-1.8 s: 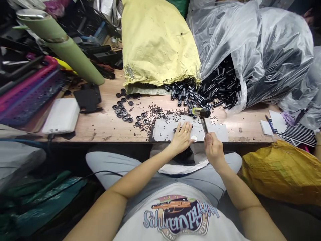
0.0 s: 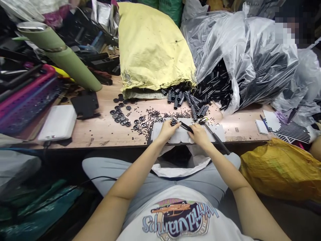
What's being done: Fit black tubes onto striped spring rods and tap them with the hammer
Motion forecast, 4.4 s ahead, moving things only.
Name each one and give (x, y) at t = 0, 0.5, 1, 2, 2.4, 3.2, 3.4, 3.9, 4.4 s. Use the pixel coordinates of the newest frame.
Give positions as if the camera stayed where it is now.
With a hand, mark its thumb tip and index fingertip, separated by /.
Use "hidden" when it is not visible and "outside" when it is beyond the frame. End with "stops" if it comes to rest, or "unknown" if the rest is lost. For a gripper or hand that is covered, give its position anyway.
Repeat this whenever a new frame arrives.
small hammer with black handle: (213, 135) (213, 135) (213, 135) (213, 135) (213, 135) (212, 129) (201, 135) (192, 134) (213, 135)
black tube: (187, 127) (183, 133) (189, 131) (185, 132) (182, 132) (185, 130) (185, 129) (180, 130) hidden
striped spring rod: (173, 123) (172, 130) (175, 127) (176, 130) (179, 134) (181, 131) (180, 130) (178, 131) hidden
left hand: (182, 123)/(179, 124) (185, 128)/(179, 128) (177, 131)/(176, 124) (180, 118)/(183, 117) (183, 121)/(186, 122) (182, 132)/(187, 128) (183, 133)/(188, 128) (188, 135)/(190, 129) (183, 101)/(180, 96)
right hand: (189, 131)/(189, 127) (183, 139)/(183, 122) (184, 140)/(190, 119) (180, 147)/(187, 117) (178, 145)/(183, 118) (212, 137)/(211, 140) (204, 141)/(205, 146) (196, 140)/(197, 144) (214, 117)/(213, 115)

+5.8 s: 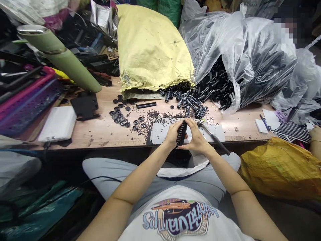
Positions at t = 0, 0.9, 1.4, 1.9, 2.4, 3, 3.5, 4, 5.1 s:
small hammer with black handle: (213, 137) (213, 137) (210, 132) (187, 136) (208, 131) (211, 138) stops
black tube: (146, 105) (146, 105) (146, 105) (146, 105) (144, 105) (188, 126) (188, 137) (187, 138) (182, 133)
striped spring rod: hidden hidden hidden hidden hidden hidden (182, 110) (177, 117) (178, 136)
left hand: (183, 119)/(186, 122) (187, 131)/(188, 124) (183, 133)/(188, 129) (191, 138)/(191, 127) (159, 108)/(162, 109) (186, 130)/(188, 128) (185, 114)/(184, 111) (180, 114)/(182, 112) (183, 123)/(186, 126)
right hand: (178, 147)/(184, 118) (181, 139)/(185, 121) (212, 135)/(212, 137) (192, 140)/(193, 144) (210, 133)/(212, 137) (195, 119)/(184, 126) (180, 145)/(189, 128) (183, 147)/(189, 128) (177, 145)/(183, 121)

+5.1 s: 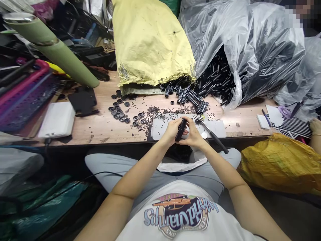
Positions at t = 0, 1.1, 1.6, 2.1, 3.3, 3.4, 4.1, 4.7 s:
small hammer with black handle: (212, 134) (193, 131) (202, 125) (205, 137) stops
black tube: (182, 129) (179, 129) (186, 139) hidden hidden hidden hidden hidden
striped spring rod: (179, 132) (178, 131) (186, 142) hidden hidden hidden hidden hidden
black tube: hidden hidden hidden hidden (193, 138) (194, 139) (189, 130) (183, 130)
striped spring rod: hidden hidden hidden hidden (176, 125) (175, 126) (177, 127) (179, 132)
left hand: (183, 118)/(186, 122) (192, 134)/(190, 122) (187, 120)/(188, 120) unknown
right hand: (177, 141)/(183, 117) (198, 131)/(196, 136) (202, 128)/(205, 132) (206, 96)/(203, 92) (185, 151)/(191, 126) (186, 150)/(193, 125) (180, 146)/(190, 114) (176, 147)/(182, 116)

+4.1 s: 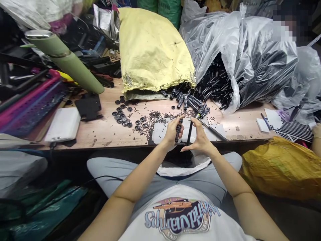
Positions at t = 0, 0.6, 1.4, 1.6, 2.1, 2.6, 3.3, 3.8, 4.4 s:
small hammer with black handle: (212, 129) (212, 129) (212, 129) (209, 127) (201, 129) (196, 128) (205, 133) stops
black tube: (190, 133) (183, 134) (187, 130) (184, 130) (183, 130) (188, 140) hidden hidden hidden
striped spring rod: (178, 131) (180, 135) (184, 131) (181, 131) (181, 131) (187, 141) hidden hidden hidden
black tube: hidden hidden hidden hidden hidden hidden (207, 98) (184, 119) (183, 130)
striped spring rod: hidden hidden hidden hidden hidden hidden (178, 118) (175, 118) (177, 130)
left hand: (181, 117)/(185, 117) (185, 118)/(185, 126) (184, 135)/(188, 127) (181, 132)/(187, 128) (188, 136)/(188, 127) (188, 133)/(190, 132) (181, 118)/(179, 117) (187, 118)/(181, 120) (179, 118)/(182, 121)
right hand: (181, 150)/(190, 118) (176, 150)/(183, 120) (186, 137)/(191, 123) (206, 128)/(208, 126) (202, 135)/(201, 139) (199, 133)/(201, 136) (205, 99)/(207, 96) (185, 131)/(189, 118) (177, 148)/(183, 115)

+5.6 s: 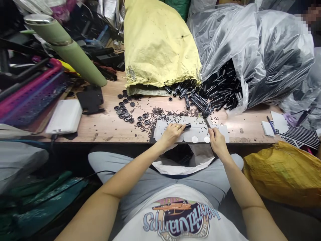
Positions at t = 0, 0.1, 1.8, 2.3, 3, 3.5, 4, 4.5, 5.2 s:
small hammer with black handle: (209, 127) (209, 125) (203, 134) stops
bunch of striped spring rods: hidden hidden hidden (171, 81) (172, 98) (176, 96) stops
left hand: (180, 130)/(186, 125) (180, 130)/(186, 125) (166, 76)/(165, 79) (164, 75)/(156, 73) (164, 100)/(161, 90) (162, 126)/(158, 115) (161, 126)/(158, 118) (172, 126)/(173, 119) (180, 118)/(181, 116)

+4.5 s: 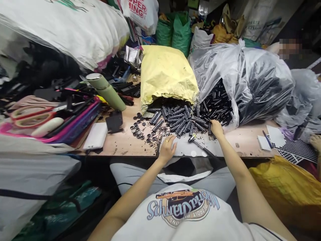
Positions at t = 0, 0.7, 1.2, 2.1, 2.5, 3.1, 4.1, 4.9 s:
small hammer with black handle: (203, 148) (203, 148) (203, 148) (203, 148) (203, 148) (203, 148) (183, 149) (194, 163)
black tube: hidden (201, 124) (189, 149) (189, 144) (181, 145) (186, 142) (182, 147) hidden
striped spring rod: hidden (177, 137) (180, 144) (173, 143) (178, 147) (183, 144) (180, 148) hidden
left hand: (175, 142)/(176, 136) (181, 136)/(182, 134) (185, 142)/(185, 142) (175, 131)/(178, 130) (180, 132)/(182, 137) (183, 147)/(186, 139) (188, 148)/(190, 140) unknown
right hand: (213, 124)/(210, 121) (197, 122)/(197, 123) (185, 159)/(187, 139) (183, 158)/(188, 132) (177, 164)/(180, 132) (185, 149)/(189, 136) (184, 151)/(185, 153) (191, 129)/(191, 128)

